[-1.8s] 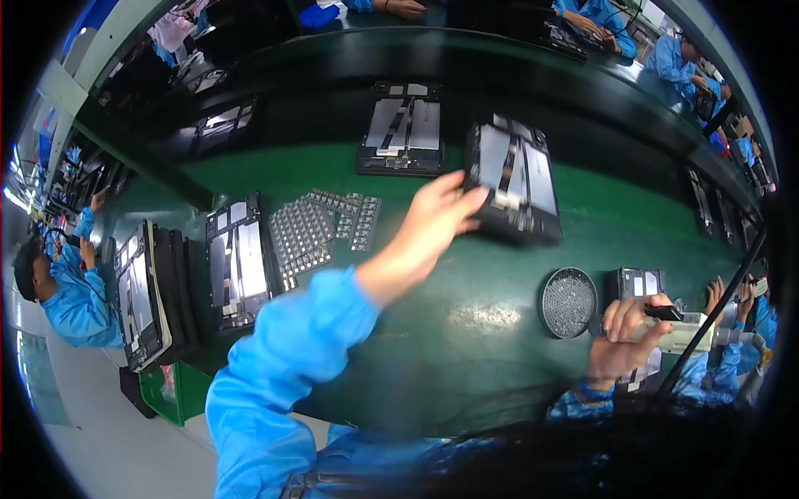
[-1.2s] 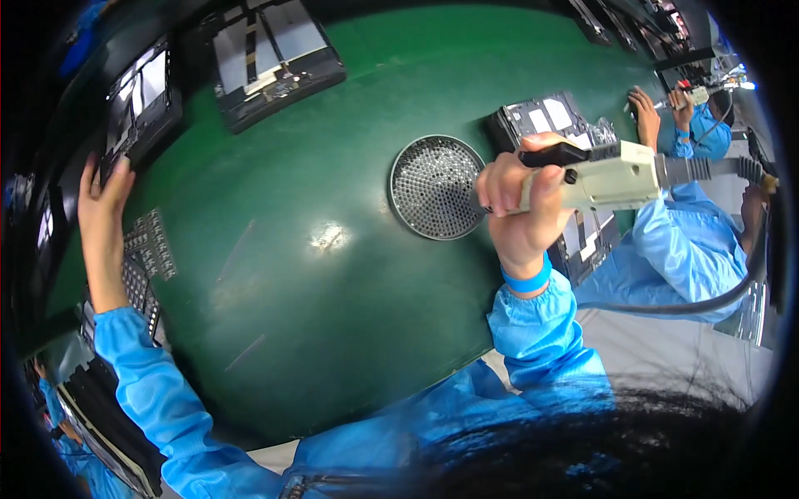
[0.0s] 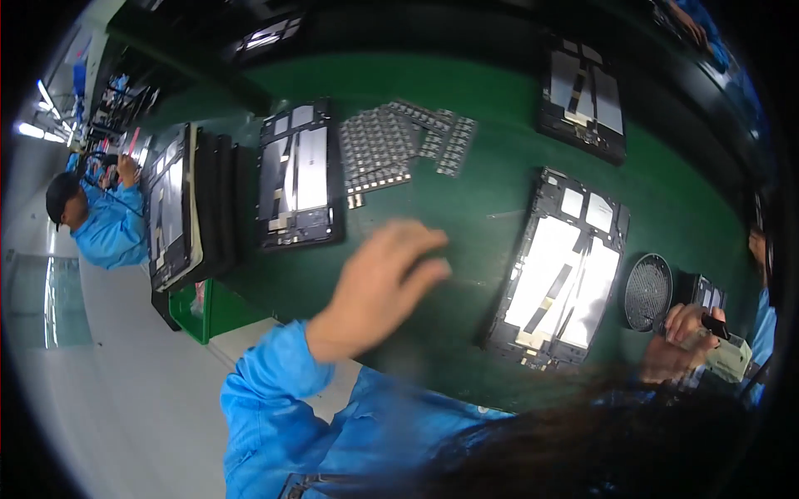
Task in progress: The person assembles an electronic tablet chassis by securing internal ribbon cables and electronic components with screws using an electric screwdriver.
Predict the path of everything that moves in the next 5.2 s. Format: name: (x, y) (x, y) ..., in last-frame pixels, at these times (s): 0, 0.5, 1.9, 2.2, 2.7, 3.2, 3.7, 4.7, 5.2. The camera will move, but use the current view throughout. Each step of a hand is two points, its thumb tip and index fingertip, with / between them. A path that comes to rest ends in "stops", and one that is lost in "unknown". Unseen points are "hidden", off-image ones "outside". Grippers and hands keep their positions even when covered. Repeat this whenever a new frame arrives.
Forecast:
electric screwdriver: (724, 352) (712, 332) (706, 335) (706, 341) (667, 351) (648, 344) (613, 323) (601, 298) (691, 356)
short strip of small circuit boards: (419, 116) (426, 112) hidden hidden (437, 237) stops
left hand: (439, 272)/(439, 237) (426, 126)/(427, 105) (475, 240)/(472, 231) (482, 249)/(485, 241) (502, 288)/(514, 273) (500, 315)/(507, 302) (499, 309)/(497, 278) (508, 306)/(498, 277) (477, 181)/(474, 143)
right hand: (714, 345)/(713, 306) (700, 317)/(695, 286) (698, 332)/(691, 286) (699, 342)/(693, 290) (669, 411)/(665, 306) (652, 399)/(637, 298) (614, 379)/(596, 283) (548, 302)/(559, 261) (677, 358)/(664, 297)

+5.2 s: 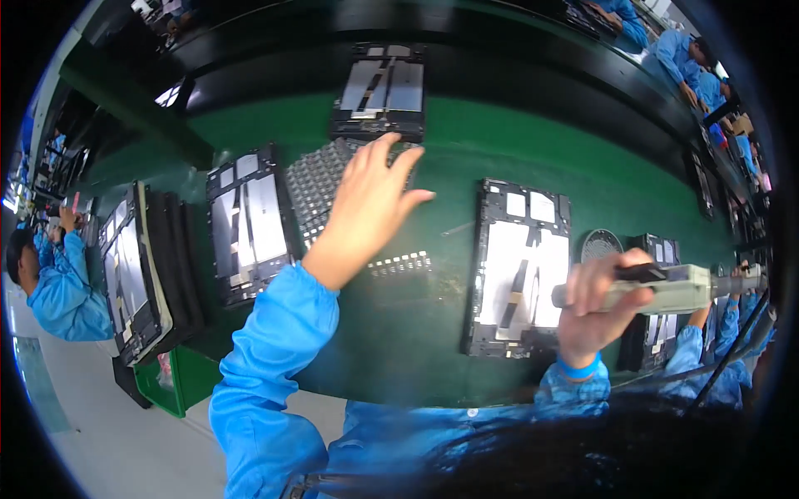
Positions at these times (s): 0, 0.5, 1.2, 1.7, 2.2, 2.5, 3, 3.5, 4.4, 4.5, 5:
electric screwdriver: (662, 289) (695, 302) (680, 268) (674, 264) (686, 270) (675, 278) (622, 281) (586, 296) (558, 290) (559, 291) (548, 291)
tiny circuit board: hidden hidden hidden (417, 268) (475, 302) (482, 299) (486, 303) hidden hidden hidden hidden
left hand: (428, 201)/(420, 167) (419, 267)/(419, 246) (425, 266)/(427, 257) (412, 262)/(412, 254) (461, 302)/(470, 291) (469, 299)/(477, 281) (474, 308)/(475, 301) (441, 280)/(446, 269) (459, 287)/(457, 275) (466, 294)/(462, 284) (469, 297)/(464, 288)
right hand: (650, 296)/(621, 254) (695, 306)/(680, 268) (662, 262)/(644, 239) (655, 261)/(641, 237) (683, 278)/(661, 239) (690, 297)/(656, 239) (640, 330)/(597, 257) (583, 325)/(545, 262) (555, 322)/(522, 268) (556, 322)/(520, 270) (518, 307)/(511, 266)

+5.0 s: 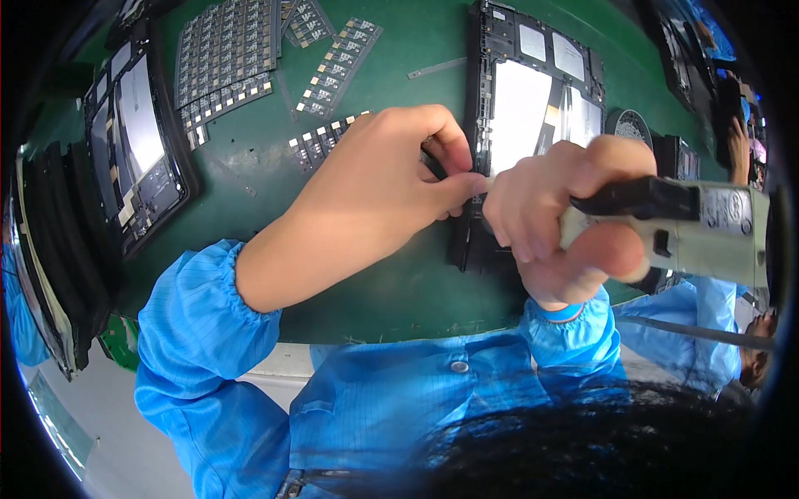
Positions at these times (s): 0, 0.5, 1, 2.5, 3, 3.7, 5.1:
electric screwdriver: (668, 227) (760, 274) (723, 211) (730, 227) (730, 231) (746, 261) (717, 210)
black tablet chassis: (537, 125) (551, 131) outside outside stops
black tablet chassis: (135, 140) (135, 140) (135, 140) (132, 133) (141, 100) (541, 141) (541, 141)
short strip of small circuit boards: (322, 141) (322, 141) (322, 141) (322, 141) (322, 141) (377, 133) (344, 147)
left hand: (464, 184)/(454, 168) (494, 254)/(526, 200) outside (172, 229)/(109, 183) (134, 255)/(126, 208) (419, 178)/(435, 140) (435, 222)/(442, 196)
right hand: (621, 256)/(571, 146) (752, 285)/(752, 225) (713, 202)/(698, 153) (721, 227)/(709, 173) (727, 231)/(716, 175) (740, 264)/(733, 202) (708, 201)/(684, 168)

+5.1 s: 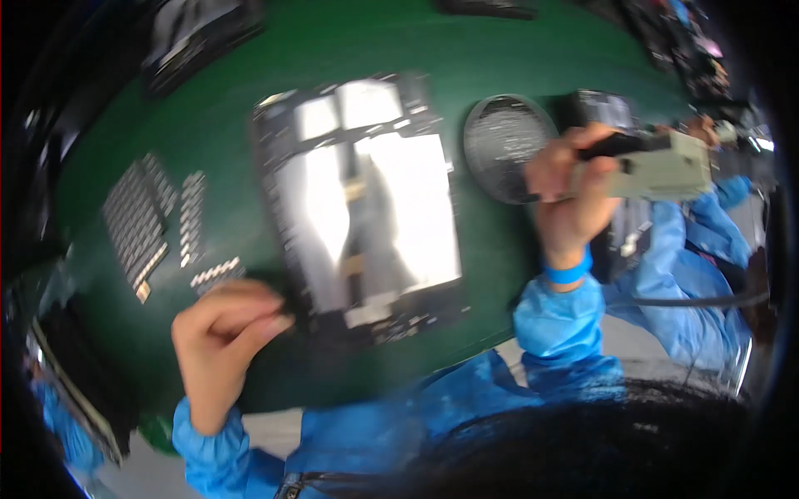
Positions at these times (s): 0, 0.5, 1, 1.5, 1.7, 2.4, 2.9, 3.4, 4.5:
electric screwdriver: (643, 168) (661, 239) (612, 309) (306, 358) (265, 346) (276, 345) (343, 340) (673, 186) (671, 232)
tiny circuit board: (290, 314) (319, 313) (320, 295) (312, 290) (311, 288) (310, 290) (313, 292) (316, 294) hidden
left hand: (276, 320)/(270, 302) (305, 318)/(305, 302) (307, 299)/(308, 287) (310, 301)/(289, 280) (309, 300)/(286, 277) (309, 299)/(286, 281) (312, 300)/(290, 277) (312, 300)/(285, 278) (307, 290)/(288, 279)
right hand: (619, 166)/(576, 132) (690, 286)/(644, 171) (648, 371)/(576, 199) (275, 390)/(271, 215) (257, 380)/(249, 225) (269, 368)/(256, 234) (239, 341)/(264, 266) (636, 155)/(620, 130) (663, 238)/(624, 146)

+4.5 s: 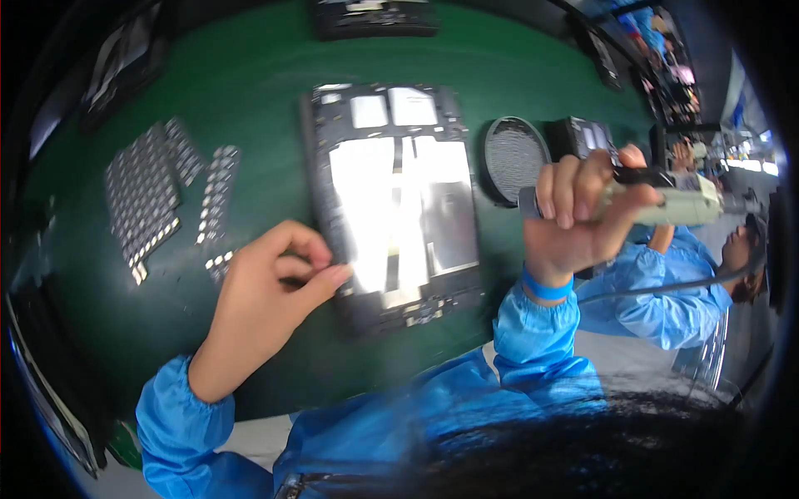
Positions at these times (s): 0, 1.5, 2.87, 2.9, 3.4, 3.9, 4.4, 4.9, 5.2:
electric screwdriver: (662, 200) (478, 315) (693, 166) (694, 165) (678, 186) (679, 188) (662, 182) (647, 183) (640, 172)
black tablet chassis: (372, 16) (372, 16) outside outside outside (397, 204) stops
short strip of small circuit boards: (220, 264) (220, 264) (220, 264) (220, 264) (220, 264) (220, 264) (234, 248) (221, 252) (226, 251)
left hand: (342, 276)/(321, 265) (347, 271)/(335, 257) (330, 40)/outside (301, 48)/outside (215, 16)/(221, 16) (329, 325)/(286, 265) (261, 257)/(252, 247) (248, 249)/(240, 246) (238, 283)/(218, 282)
right hand: (656, 206)/(628, 146) (374, 340)/(388, 259) (665, 181)/(647, 143) (668, 184)/(649, 144) (647, 167)/(635, 145) (650, 170)/(634, 146) (641, 165)/(618, 137) (613, 163)/(603, 140) (604, 152)/(587, 128)

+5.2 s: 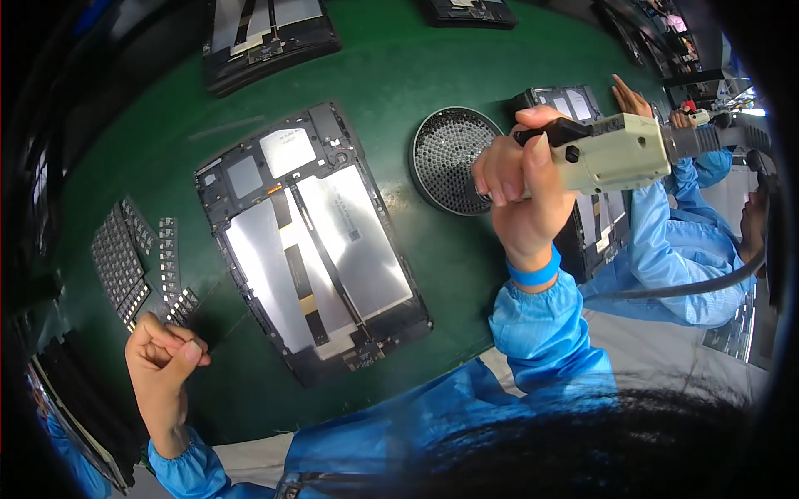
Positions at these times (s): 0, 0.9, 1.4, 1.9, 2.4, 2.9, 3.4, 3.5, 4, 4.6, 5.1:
electric screwdriver: (605, 155) (632, 169) (396, 439) (231, 437) (252, 423) (218, 413) (200, 426) (203, 424) (198, 410) (289, 365) (638, 160)
tiny circuit board: (204, 353) (285, 345) (286, 341) (280, 334) (283, 340) stops
left hand: (191, 340)/(177, 340) (276, 354)/(269, 341) (279, 346)/(272, 336) (285, 348)/(267, 325) (288, 354)/(272, 336) (284, 351)/(270, 338) (283, 351)/(259, 329) (283, 354)/(261, 331) (285, 355)/(263, 328) (281, 349)/(257, 325) (284, 352)/(246, 299)
right hand: (542, 138)/(519, 109) (616, 148)/(571, 97) (481, 490)/(314, 390) (275, 456)/(188, 375) (306, 485)/(193, 396) outside/(170, 413) (243, 492)/(173, 410) (236, 489)/(176, 412) (217, 425)/(192, 373) (209, 359)/(222, 338) (576, 125)/(569, 108)

